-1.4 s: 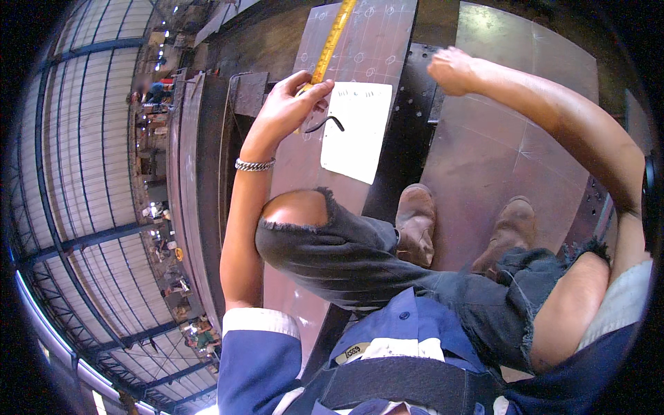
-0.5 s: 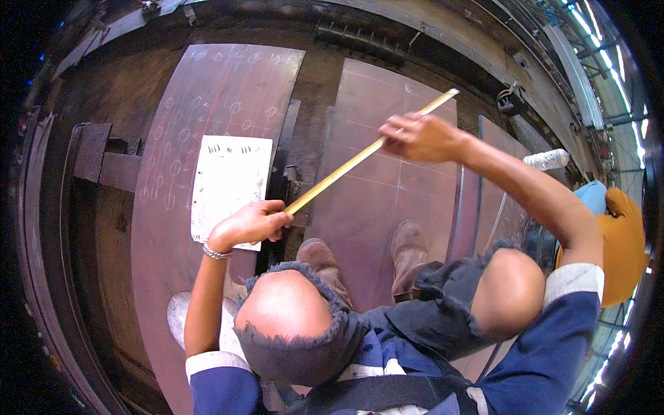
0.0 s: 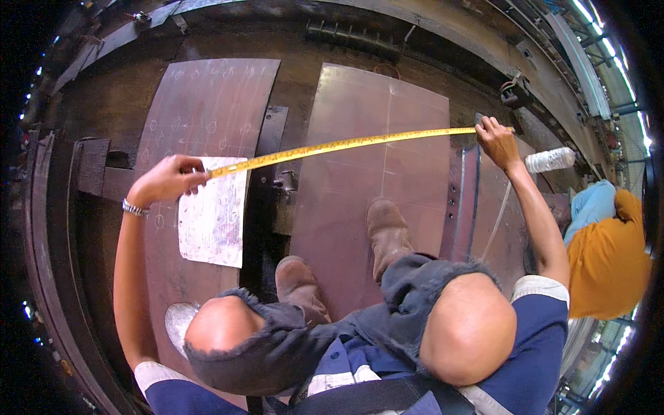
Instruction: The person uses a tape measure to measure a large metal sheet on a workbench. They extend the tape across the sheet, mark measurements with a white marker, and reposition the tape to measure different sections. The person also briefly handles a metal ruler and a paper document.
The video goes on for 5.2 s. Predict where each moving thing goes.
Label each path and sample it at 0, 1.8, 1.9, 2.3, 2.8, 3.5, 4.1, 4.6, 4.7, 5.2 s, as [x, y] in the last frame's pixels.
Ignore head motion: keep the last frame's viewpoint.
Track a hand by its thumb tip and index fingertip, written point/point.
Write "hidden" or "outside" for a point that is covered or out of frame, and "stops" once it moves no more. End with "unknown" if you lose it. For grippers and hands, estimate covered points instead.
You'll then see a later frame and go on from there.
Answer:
yellow tape measure: [337, 146] [388, 102] stops
left hand: [207, 175]/[201, 182] [321, 86]/[304, 84] [321, 85]/[305, 82] [324, 85]/[308, 75] [322, 84]/[308, 78] [324, 86]/[308, 81] [325, 86]/[307, 81] [324, 87]/[303, 84] stops
right hand: [483, 134]/[482, 129] [439, 121]/[441, 117] stops

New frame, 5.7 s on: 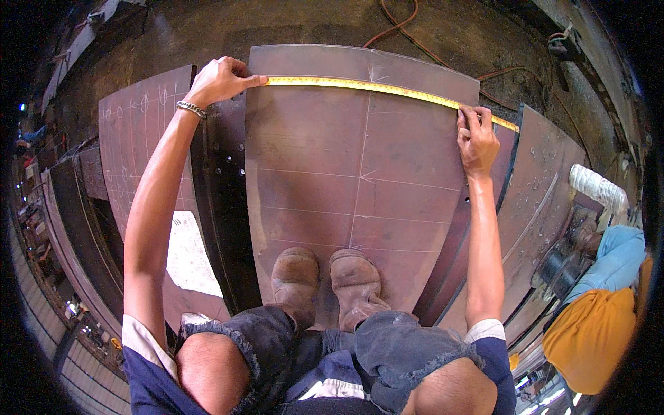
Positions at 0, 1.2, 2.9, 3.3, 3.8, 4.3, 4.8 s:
left hand: [267, 82]/[241, 79] [263, 84]/[240, 83] [254, 82]/[240, 87] stops

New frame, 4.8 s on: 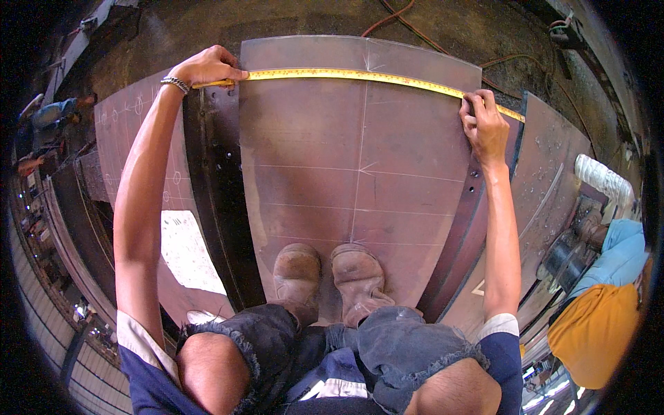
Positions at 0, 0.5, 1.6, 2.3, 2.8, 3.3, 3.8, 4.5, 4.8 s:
white chalk marker stick: hidden hidden [479, 110] [440, 76] [424, 59] [418, 58] stops
right hand: [468, 106]/[471, 98] [467, 104]/[471, 98] [494, 87]/[478, 99] [435, 71]/[435, 79] [415, 55]/[419, 62] [410, 55]/[414, 61] stops

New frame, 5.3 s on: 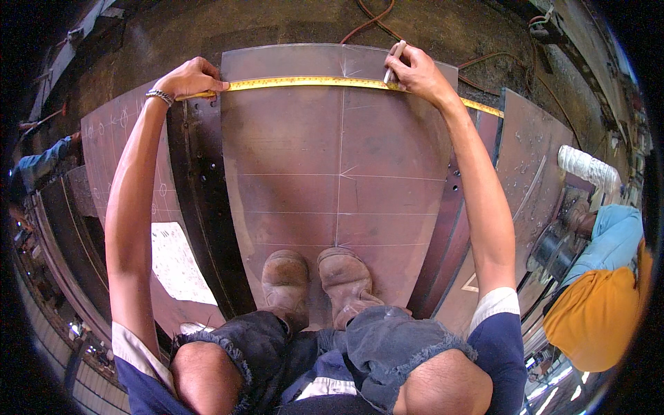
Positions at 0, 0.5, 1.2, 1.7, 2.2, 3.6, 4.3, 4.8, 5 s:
yellow tape measure: [340, 81] [341, 81] [341, 82] [341, 81] [335, 80] [310, 77] [313, 78] [306, 78] [305, 77]
white chalk marker stick: [394, 61] [400, 61] [397, 63] [398, 62] [336, 46] [317, 52] [331, 43] [296, 50] [295, 49]
right hand: [385, 60]/[389, 65] [395, 53]/[394, 64] [391, 58]/[392, 64] [392, 55]/[394, 63] [329, 39]/[329, 49] [305, 49]/[315, 53] [322, 36]/[326, 48] [286, 44]/[293, 52] [283, 45]/[291, 52]

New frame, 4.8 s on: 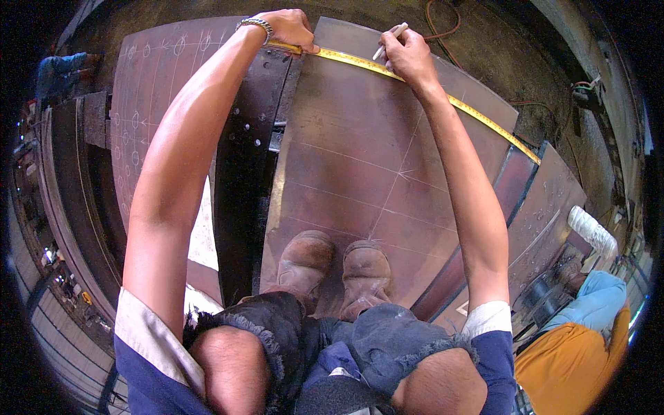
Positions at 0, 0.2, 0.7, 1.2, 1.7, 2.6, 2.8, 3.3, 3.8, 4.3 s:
yellow tape measure: [388, 72] [386, 70] [399, 75] [416, 84] stops
white chalk marker stick: [389, 43] [388, 41] [444, 42] [495, 93] [502, 106] [496, 103] [489, 98] [476, 94] [481, 98] [484, 100]
right hand: [383, 33]/[383, 42] [380, 33]/[382, 41] [442, 35]/[435, 40] [494, 85]/[488, 88] [500, 101]/[496, 102] [493, 96]/[488, 98] [487, 91]/[482, 94] [473, 86]/[469, 91] [478, 90]/[474, 94] [481, 93]/[478, 96]

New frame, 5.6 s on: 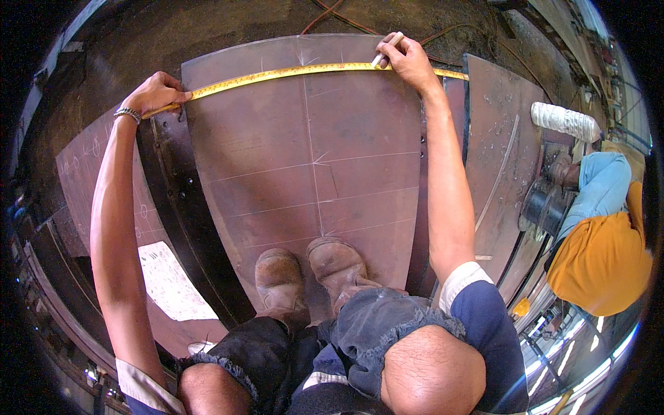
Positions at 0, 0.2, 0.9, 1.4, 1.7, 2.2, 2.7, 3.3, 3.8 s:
white chalk marker stick: [387, 49] [390, 48] [397, 44] [392, 45] [390, 45] [390, 47] [390, 46] [409, 35] [391, 47]
right hand: [379, 44]/[379, 49] [383, 45]/[381, 49] [390, 39]/[387, 45] [385, 41]/[385, 46] [384, 42]/[383, 46] [384, 43]/[383, 46] [382, 42]/[383, 44] [404, 27]/[403, 31] [385, 43]/[385, 45]

